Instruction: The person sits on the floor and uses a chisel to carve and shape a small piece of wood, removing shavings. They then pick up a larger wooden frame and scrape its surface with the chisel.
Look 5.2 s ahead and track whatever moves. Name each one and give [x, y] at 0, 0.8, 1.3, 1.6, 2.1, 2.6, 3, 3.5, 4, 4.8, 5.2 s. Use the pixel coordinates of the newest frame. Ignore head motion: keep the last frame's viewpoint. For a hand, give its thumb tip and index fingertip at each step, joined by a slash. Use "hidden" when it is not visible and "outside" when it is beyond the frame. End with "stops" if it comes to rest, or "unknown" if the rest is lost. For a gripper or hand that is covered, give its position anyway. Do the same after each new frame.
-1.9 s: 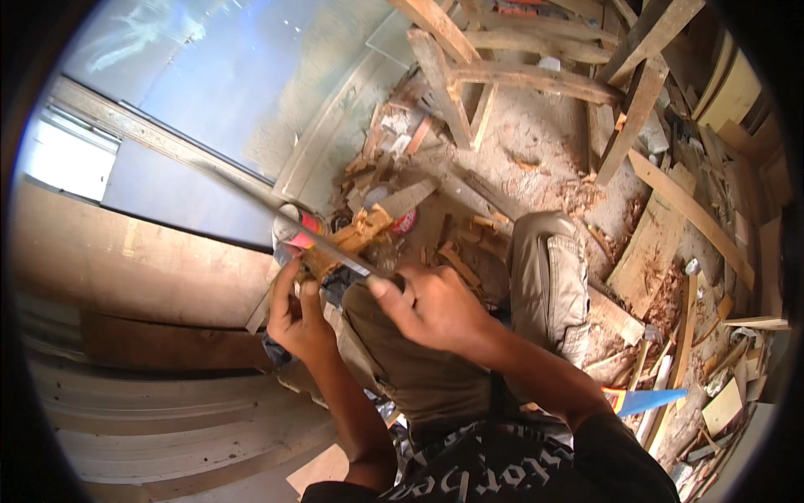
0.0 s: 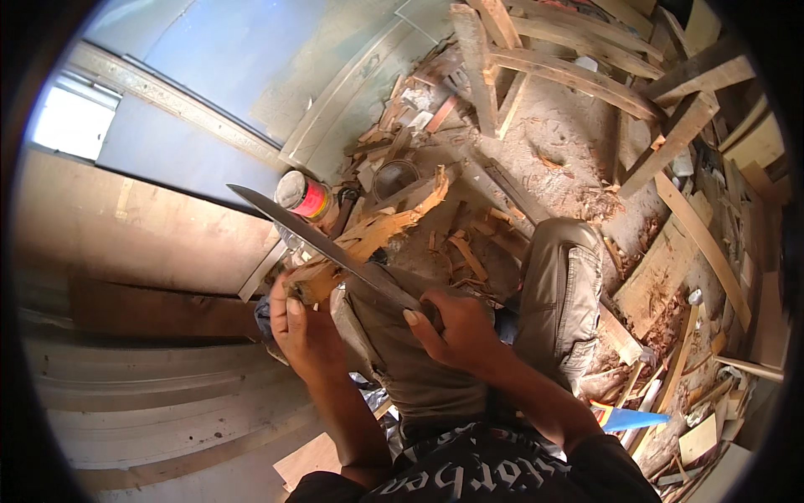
long machete knife: [337, 255] [314, 263] [378, 240] [362, 268] [377, 222] [380, 229] [438, 160] [429, 162] [380, 187] [317, 177] [359, 174]
small splintered wood piece: [345, 254] [344, 264] [341, 268] [350, 259] [340, 265] [337, 259] [360, 255] [331, 208] [340, 185] stops
left hand: [290, 304]/[287, 266] [288, 308]/[296, 272] [290, 313]/[299, 279] [292, 305]/[299, 271] [286, 311]/[292, 276] [278, 310]/[281, 272] [309, 314]/[307, 267] [307, 221]/[272, 219] [323, 200]/[290, 191] [314, 214]/[288, 197] [317, 206]/[291, 190]
right hand: [408, 318]/[424, 312] [386, 324]/[403, 310] [407, 291]/[425, 290] [403, 305]/[422, 299] [420, 287]/[436, 285] [432, 291]/[447, 293] [415, 217]/[425, 225] [430, 239]/[434, 245] [419, 260]/[415, 272] [388, 264]/[391, 260] [403, 231]/[406, 238]

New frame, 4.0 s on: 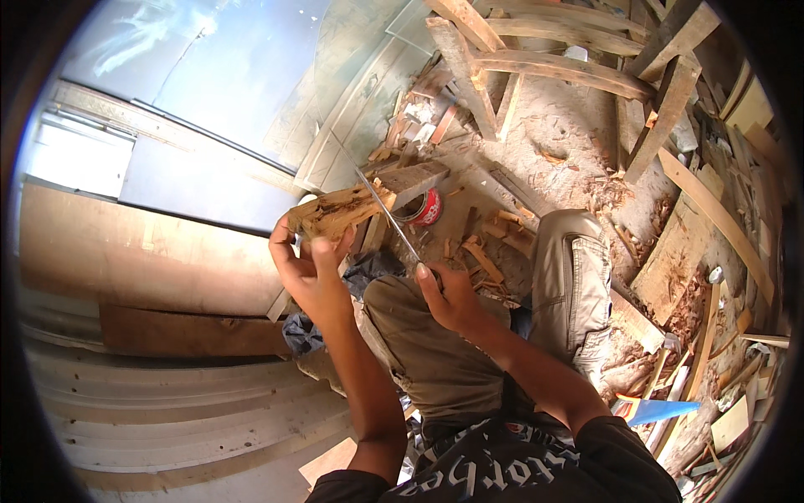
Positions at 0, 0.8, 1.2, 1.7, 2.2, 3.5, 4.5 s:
long machete knife: [382, 207] [318, 206] [356, 199] [323, 217] [381, 202] [441, 156] [573, 93]
small splintered wood piece: [337, 211] [341, 213] [343, 213] [349, 220] [343, 207] [379, 192] [337, 168]
left hand: [322, 226]/[295, 219] [318, 237]/[296, 224] [320, 230]/[298, 218] [327, 247]/[307, 236] [325, 221]/[299, 200] [367, 207]/[345, 182] [324, 167]/[302, 150]
right hand: [422, 272]/[422, 283] [385, 276]/[391, 273] [399, 246]/[407, 252] [390, 271]/[402, 274] [424, 258]/[427, 267] [460, 245]/[449, 271] [556, 207]/[442, 210]

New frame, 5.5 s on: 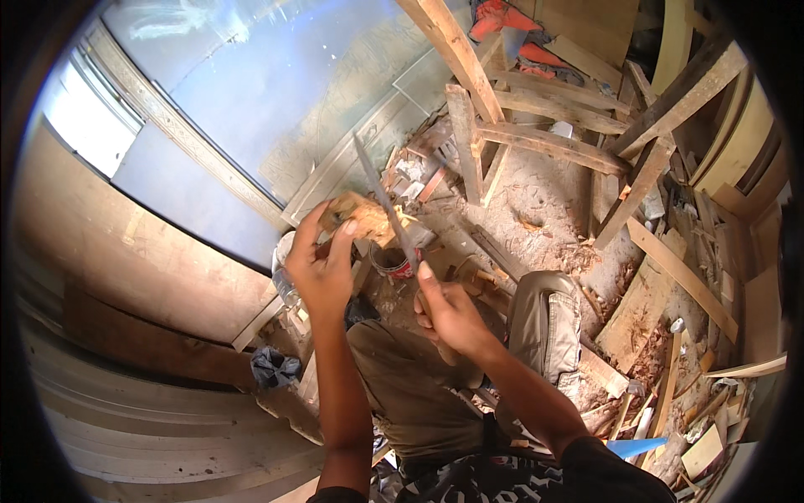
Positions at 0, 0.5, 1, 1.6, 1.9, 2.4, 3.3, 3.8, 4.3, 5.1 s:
long machete knife: [391, 216] [396, 219] [398, 219] [388, 218] [427, 181] [391, 227] [435, 274] [487, 229] [508, 214] [509, 239]
small splintered wood piece: [362, 219] [363, 228] [371, 241] [365, 238] [359, 224] [354, 226] [353, 315] stops
long weathered wooden beam: [418, 235] [418, 235] [418, 235] [418, 235] [418, 235] [418, 235] [416, 304] [444, 294] [472, 284] [454, 284]
left hand: [352, 224]/[334, 202] [349, 231]/[332, 210] [350, 251]/[333, 227] [352, 242]/[335, 217] [349, 229]/[331, 206] [330, 213]/[317, 201] [383, 288]/[390, 291] [423, 276]/[443, 278] [443, 288]/[455, 292] [466, 297]/[438, 267]
right hand: [429, 267]/[424, 312] [424, 278]/[425, 315] [442, 281]/[430, 308] [425, 263]/[425, 297] [455, 244]/[434, 286] [422, 269]/[425, 313] [431, 302]/[432, 328] [458, 286]/[465, 310] [479, 279]/[482, 281] [491, 315]/[491, 308]

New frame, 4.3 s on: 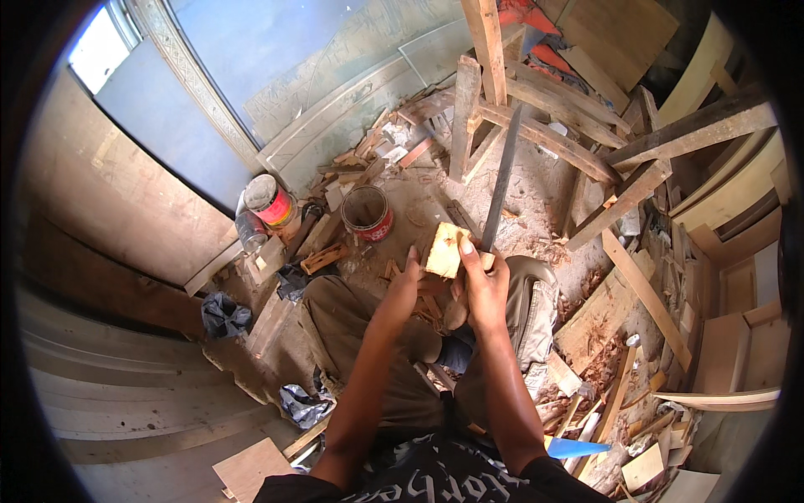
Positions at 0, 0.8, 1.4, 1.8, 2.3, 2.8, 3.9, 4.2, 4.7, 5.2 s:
long machete knife: [501, 186] [500, 210] [420, 251] [586, 248] [476, 248] [534, 275] hidden hidden hidden hidden
long weathered wooden beam: [443, 254] [424, 252] [450, 237] [357, 244] [323, 238] [397, 246] [470, 280] [474, 283] [466, 253] [468, 244]
left hand: [417, 251]/[427, 258] [441, 264]/[418, 227] [464, 249]/[449, 221] [390, 241]/[365, 220] [202, 254]/[210, 243] [261, 285]/[273, 269] [298, 267]/[316, 249] [306, 259]/[323, 244] [306, 256]/[330, 240] [329, 248]/[339, 247]
right hand: [461, 245]/[461, 249] [469, 284]/[469, 278] [486, 291]/[500, 266] [582, 245]/[589, 247] [490, 279]/[514, 265] [531, 287]/[542, 291] [625, 274]/[605, 257] [631, 274]/[613, 255] [610, 254]/[581, 234] [595, 248]/[579, 227]

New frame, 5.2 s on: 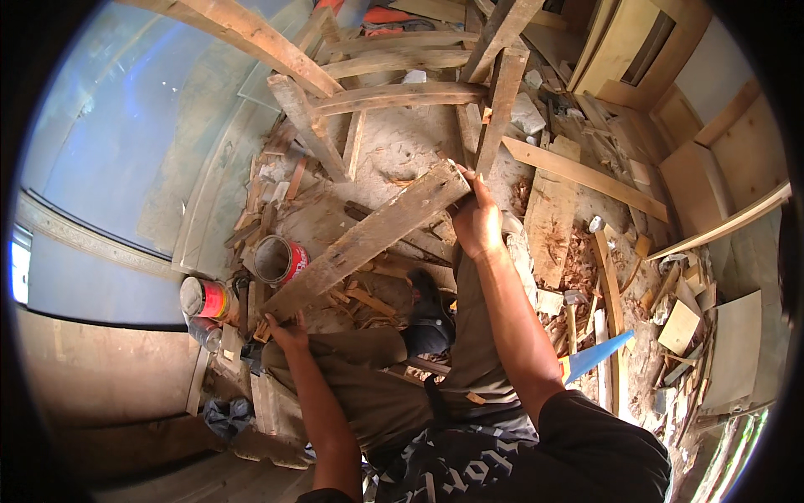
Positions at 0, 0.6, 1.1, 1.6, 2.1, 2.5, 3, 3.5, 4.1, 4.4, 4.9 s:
long weathered wooden beam: [367, 240] [367, 239] [376, 239] [370, 248] [371, 277] [369, 276] [368, 289] [350, 288] [354, 167] outside hidden
left hand: [264, 312]/[274, 305] [266, 309]/[273, 307] [263, 310]/[272, 304] [263, 326]/[264, 307] [272, 308]/[287, 299] [261, 319]/[270, 298] [251, 337]/[252, 308] [220, 323]/[225, 291] [189, 209]/[201, 190] [139, 57]/[143, 57] unknown
right hand: [481, 173]/[456, 163] [455, 188]/[463, 165] [500, 173]/[486, 162] [504, 178]/[484, 164] [455, 274]/[430, 215] [483, 248]/[432, 203] [481, 231]/[460, 219] [490, 256]/[494, 225] [569, 164]/[564, 156] [663, 38]/[654, 25] unknown

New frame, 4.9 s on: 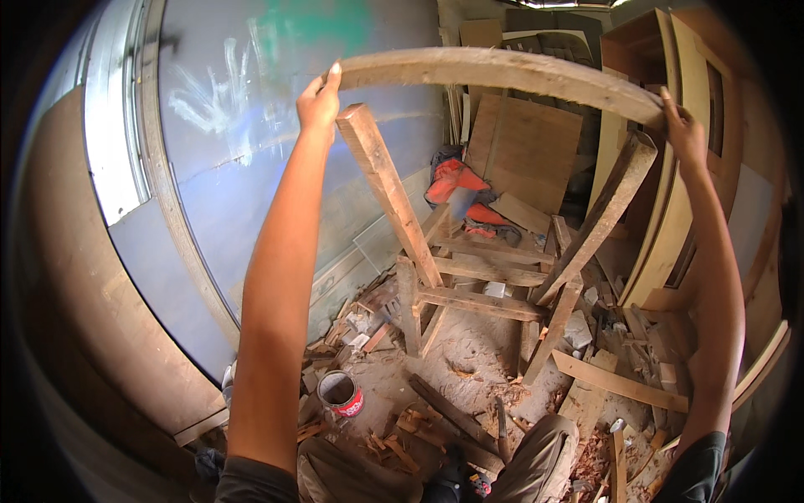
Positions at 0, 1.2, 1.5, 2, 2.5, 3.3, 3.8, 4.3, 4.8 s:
long weathered wooden beam: [502, 69] [501, 100] [505, 98] [508, 99] [503, 99] [498, 99] [491, 97] [502, 100] [506, 99]
left hand: [342, 65]/[338, 77] [304, 96]/[324, 103] [300, 97]/[317, 106] [300, 98]/[312, 101] [304, 105]/[310, 103] [302, 102]/[315, 107] [315, 92]/[334, 95] [316, 95]/[330, 98] [388, 64]/[376, 53]
right hand: [661, 95]/[669, 106] [674, 136]/[655, 130] [660, 124]/[643, 120] [654, 124]/[640, 117] [657, 126]/[639, 123] [661, 122]/[648, 127] [665, 120]/[654, 130] [666, 124]/[656, 134] [662, 124]/[647, 133]

